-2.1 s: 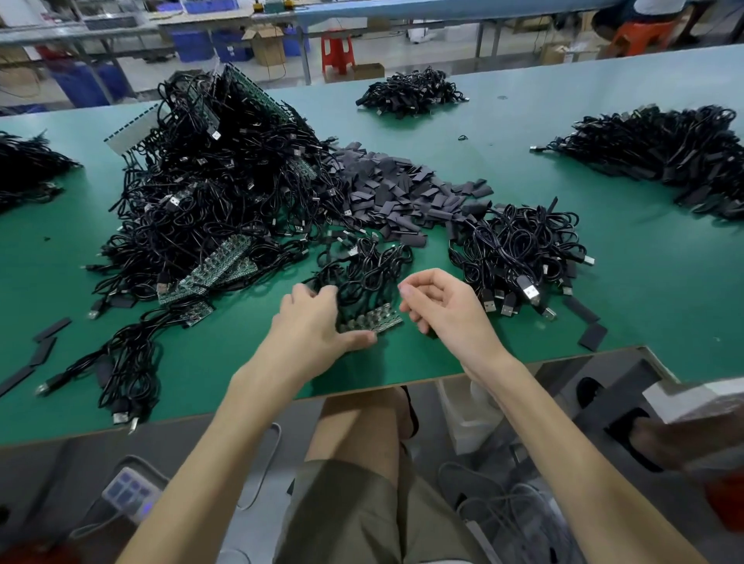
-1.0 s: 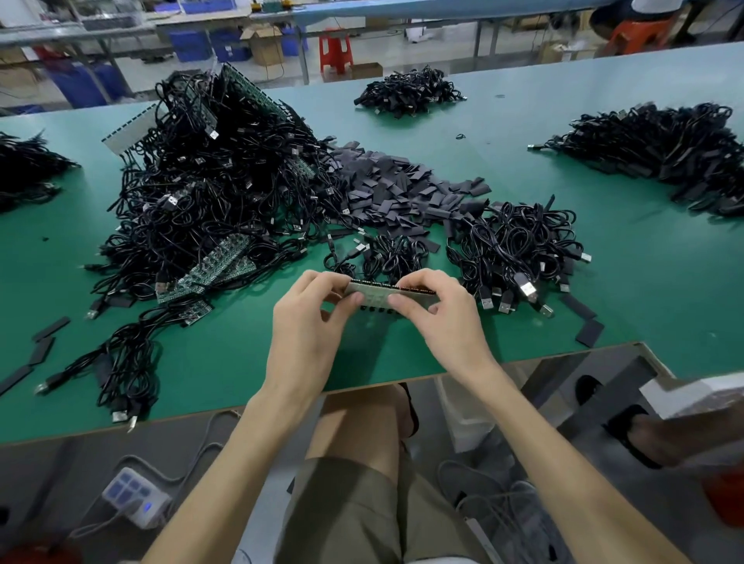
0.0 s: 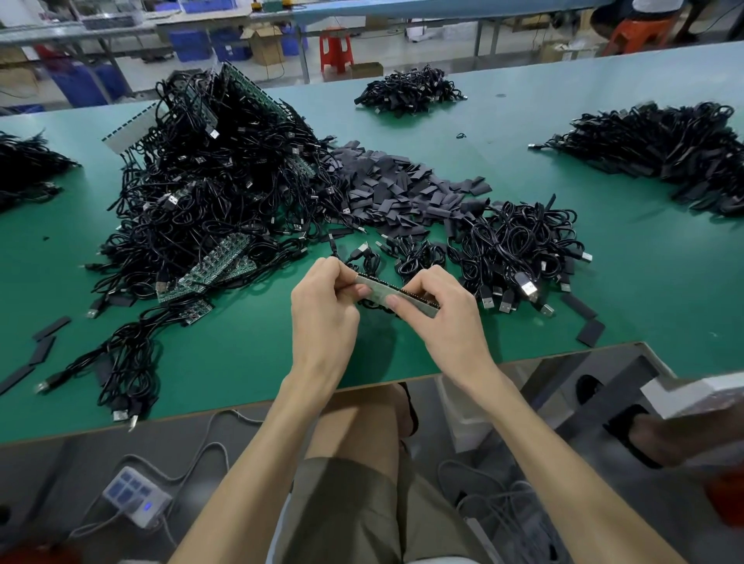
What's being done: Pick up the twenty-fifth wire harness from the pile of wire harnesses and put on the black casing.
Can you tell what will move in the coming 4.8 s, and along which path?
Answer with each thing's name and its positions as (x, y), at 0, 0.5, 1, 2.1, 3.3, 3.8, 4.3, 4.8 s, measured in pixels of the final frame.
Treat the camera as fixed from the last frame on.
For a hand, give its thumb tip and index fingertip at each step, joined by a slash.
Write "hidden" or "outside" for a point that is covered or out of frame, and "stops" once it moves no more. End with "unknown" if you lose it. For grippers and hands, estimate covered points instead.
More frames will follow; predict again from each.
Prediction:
circuit board strip with black cables: (394, 288) (396, 287) (401, 286) (412, 264) (416, 264) (345, 282) (251, 306) (251, 306)
black USB wire harness: hidden hidden hidden (347, 271) (353, 295) (409, 332) (374, 287) (393, 341)
black USB wire harness: hidden hidden hidden (335, 271) (346, 288) (401, 339) (371, 285) (387, 348)
left hand: (343, 294)/(352, 291) (345, 292)/(355, 289) (355, 284)/(356, 286) (307, 257)/(309, 260) (285, 215)/(287, 216) (435, 255)/(435, 260) (373, 266)/(369, 268) (390, 274)/(394, 270)
right hand: (389, 297)/(408, 307) (392, 297)/(411, 308) (391, 297)/(409, 310) (390, 290)/(385, 281) (363, 297)/(357, 284) unknown

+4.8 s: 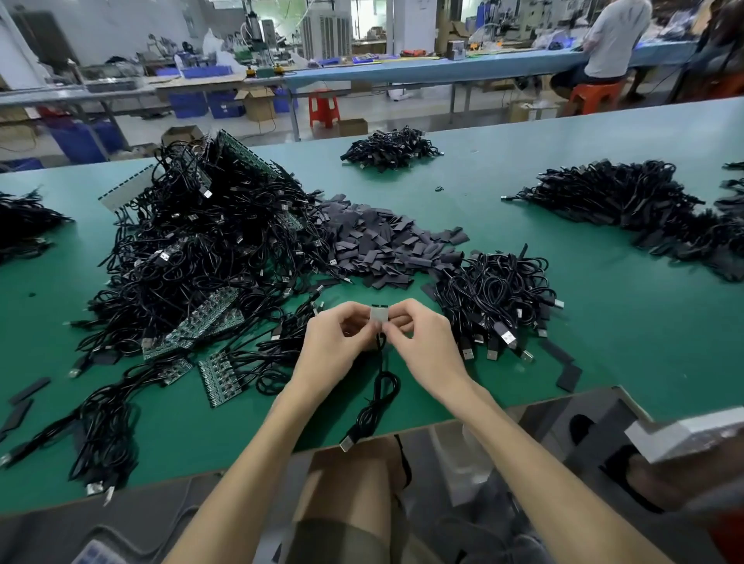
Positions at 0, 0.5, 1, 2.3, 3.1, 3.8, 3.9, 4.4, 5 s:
black USB wire harness: (382, 391) (387, 392) (389, 390) (399, 350) (401, 353) (393, 357) (392, 354) (398, 359) (392, 357)
black USB wire harness: (377, 398) (377, 403) (379, 402) (294, 334) stops
flat black casing: hidden hidden hidden (401, 278) (399, 308) (392, 315) (385, 310) (393, 317) (368, 303)
left hand: (378, 324)/(381, 320) (379, 331)/(375, 332) (379, 329)/(378, 330) (381, 284)/(398, 260) (403, 286)/(407, 294) (389, 327)/(398, 312) (382, 322)/(391, 308) (393, 326)/(405, 326) (367, 312)/(382, 300)
right hand: (384, 324)/(386, 321) (385, 327)/(395, 332) (386, 325)/(396, 332) (428, 298)/(418, 301) (421, 300)/(409, 305) (411, 307)/(398, 305) (413, 307)/(397, 301) (406, 312)/(395, 311) (407, 309)/(399, 302)

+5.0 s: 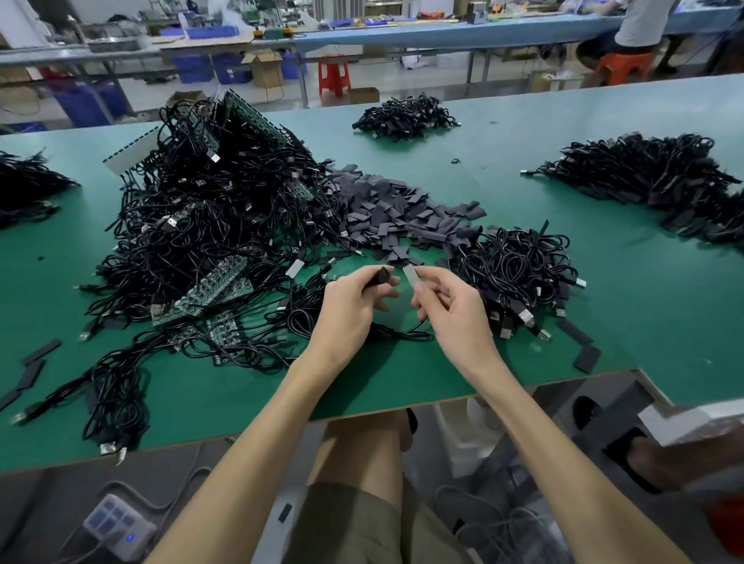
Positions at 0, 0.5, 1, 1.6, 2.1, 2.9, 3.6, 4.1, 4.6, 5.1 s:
black USB wire harness: (402, 333) (407, 333) (409, 338) (408, 343) (409, 347) (409, 346) (410, 346) (404, 326) (434, 293) (484, 250)
flat black casing: (379, 277) (386, 280) (396, 300) (398, 298) (399, 301) (393, 290) (395, 294) (405, 256) (448, 253) (481, 207)
left hand: (378, 286)/(394, 275) (360, 296)/(386, 265) (367, 313)/(401, 276) (394, 306)/(403, 288) (394, 306)/(406, 294) (389, 292)/(386, 275) (380, 284)/(379, 283) (371, 263)/(379, 271) (427, 299)/(417, 309) (488, 211)/(483, 227)
right hand: (420, 284)/(411, 277) (416, 285)/(412, 286) (404, 297)/(413, 293) (408, 295)/(412, 302) (403, 295)/(411, 305) (412, 290)/(412, 300) (408, 292)/(411, 298) (414, 284)/(413, 291) (448, 264)/(433, 284) (395, 309)/(398, 318)

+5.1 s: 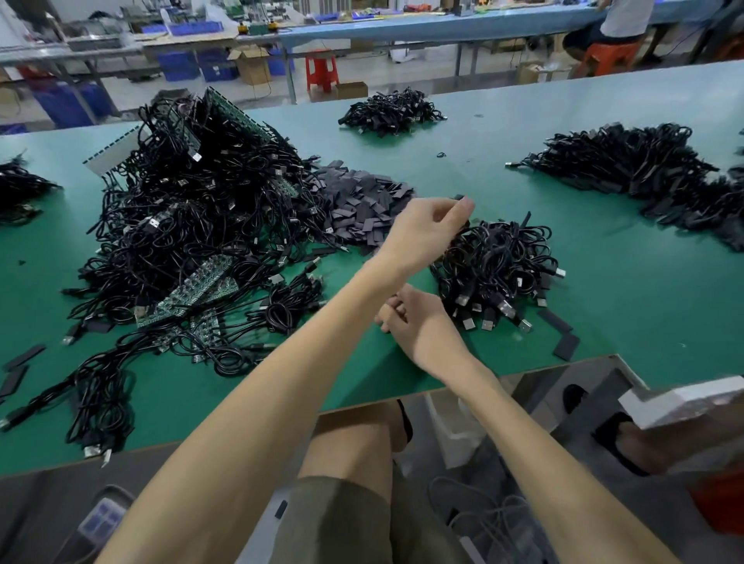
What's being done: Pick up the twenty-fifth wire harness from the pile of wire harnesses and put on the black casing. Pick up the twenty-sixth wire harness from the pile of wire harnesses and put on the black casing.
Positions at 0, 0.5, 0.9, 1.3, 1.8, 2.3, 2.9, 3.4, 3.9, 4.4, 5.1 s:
circuit board strip with black cables: (231, 340) (231, 340) (231, 340) (231, 340) (302, 345) (291, 358) (311, 362) (303, 355) (266, 344) stops
black USB wire harness: (465, 242) (462, 259) (462, 259) (462, 259) hidden hidden hidden hidden hidden hidden hidden
black USB wire harness: (291, 303) (297, 297) (309, 307) (326, 304) (318, 302) (309, 309) (318, 278) (296, 268) (325, 271) (335, 279) (342, 266)
left hand: (467, 203)/(464, 220) (313, 277)/(306, 264) (325, 243)/(332, 232) (328, 261)/(321, 254) (296, 366)/(314, 337) (335, 226)/(347, 245) (325, 226)/(336, 241) (318, 258)/(322, 248) (324, 242)/(339, 241) (341, 271)/(333, 259) (336, 260)/(326, 267)
right hand: (379, 303)/(382, 312) (372, 302)/(374, 309) (376, 300)/(376, 307) (363, 310)/(370, 295) (372, 320)/(354, 294) (349, 320)/(346, 293) (353, 326)/(349, 304) (358, 318)/(349, 307) (358, 305)/(350, 275) (375, 293)/(370, 272) (420, 258)/(399, 274)

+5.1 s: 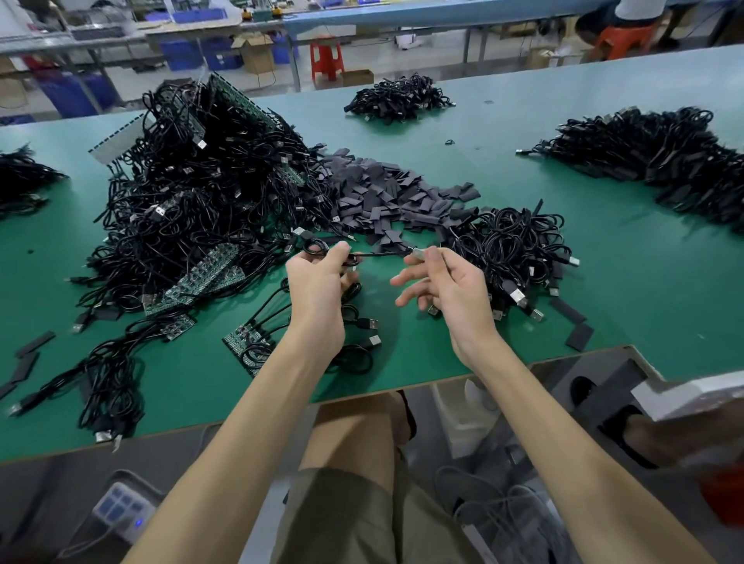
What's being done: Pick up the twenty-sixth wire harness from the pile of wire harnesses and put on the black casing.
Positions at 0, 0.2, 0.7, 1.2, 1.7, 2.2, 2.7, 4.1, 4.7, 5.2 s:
circuit board strip with black cables: (277, 333) (277, 333) (277, 333) (286, 329) (256, 319) stops
black USB wire harness: (352, 254) (349, 257) (375, 260) (408, 299) (409, 301) (409, 301) (410, 304) (400, 294) stops
flat black casing: hidden hidden hidden hidden hidden (397, 245) (391, 252) (375, 256) (378, 258) (381, 260)
left hand: (344, 249)/(333, 257) (339, 248)/(323, 253) (370, 251)/(369, 263) (380, 271)/(365, 293) (347, 257)/(339, 258) (390, 244)/(399, 240) (391, 257)/(401, 248) (371, 252)/(382, 249) (372, 256)/(382, 251) (380, 265)/(383, 255)
right hand: (430, 247)/(408, 264) (422, 254)/(410, 264) (425, 253)/(425, 258) (432, 250)/(422, 264) (429, 259)/(410, 267) (423, 261)/(404, 269) (418, 259)/(399, 266) (402, 276)/(406, 285) stops

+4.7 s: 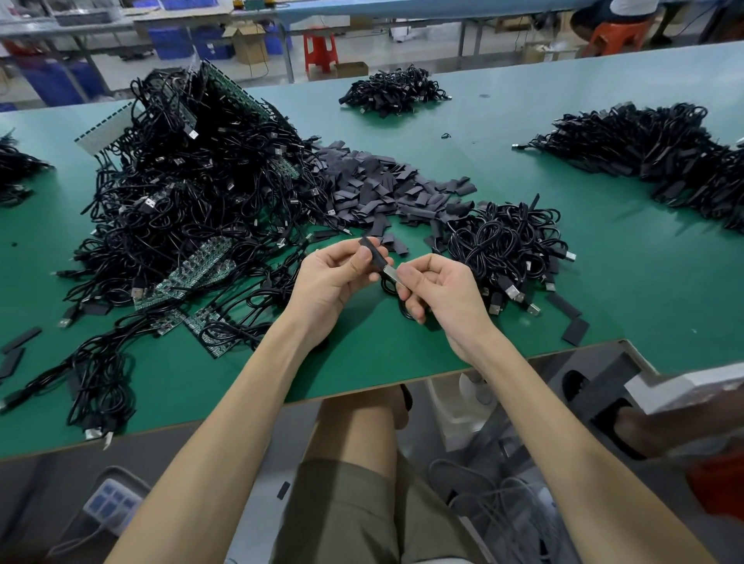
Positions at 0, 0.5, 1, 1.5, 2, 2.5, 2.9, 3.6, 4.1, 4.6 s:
black USB wire harness: (396, 292) (395, 292) (406, 303) stops

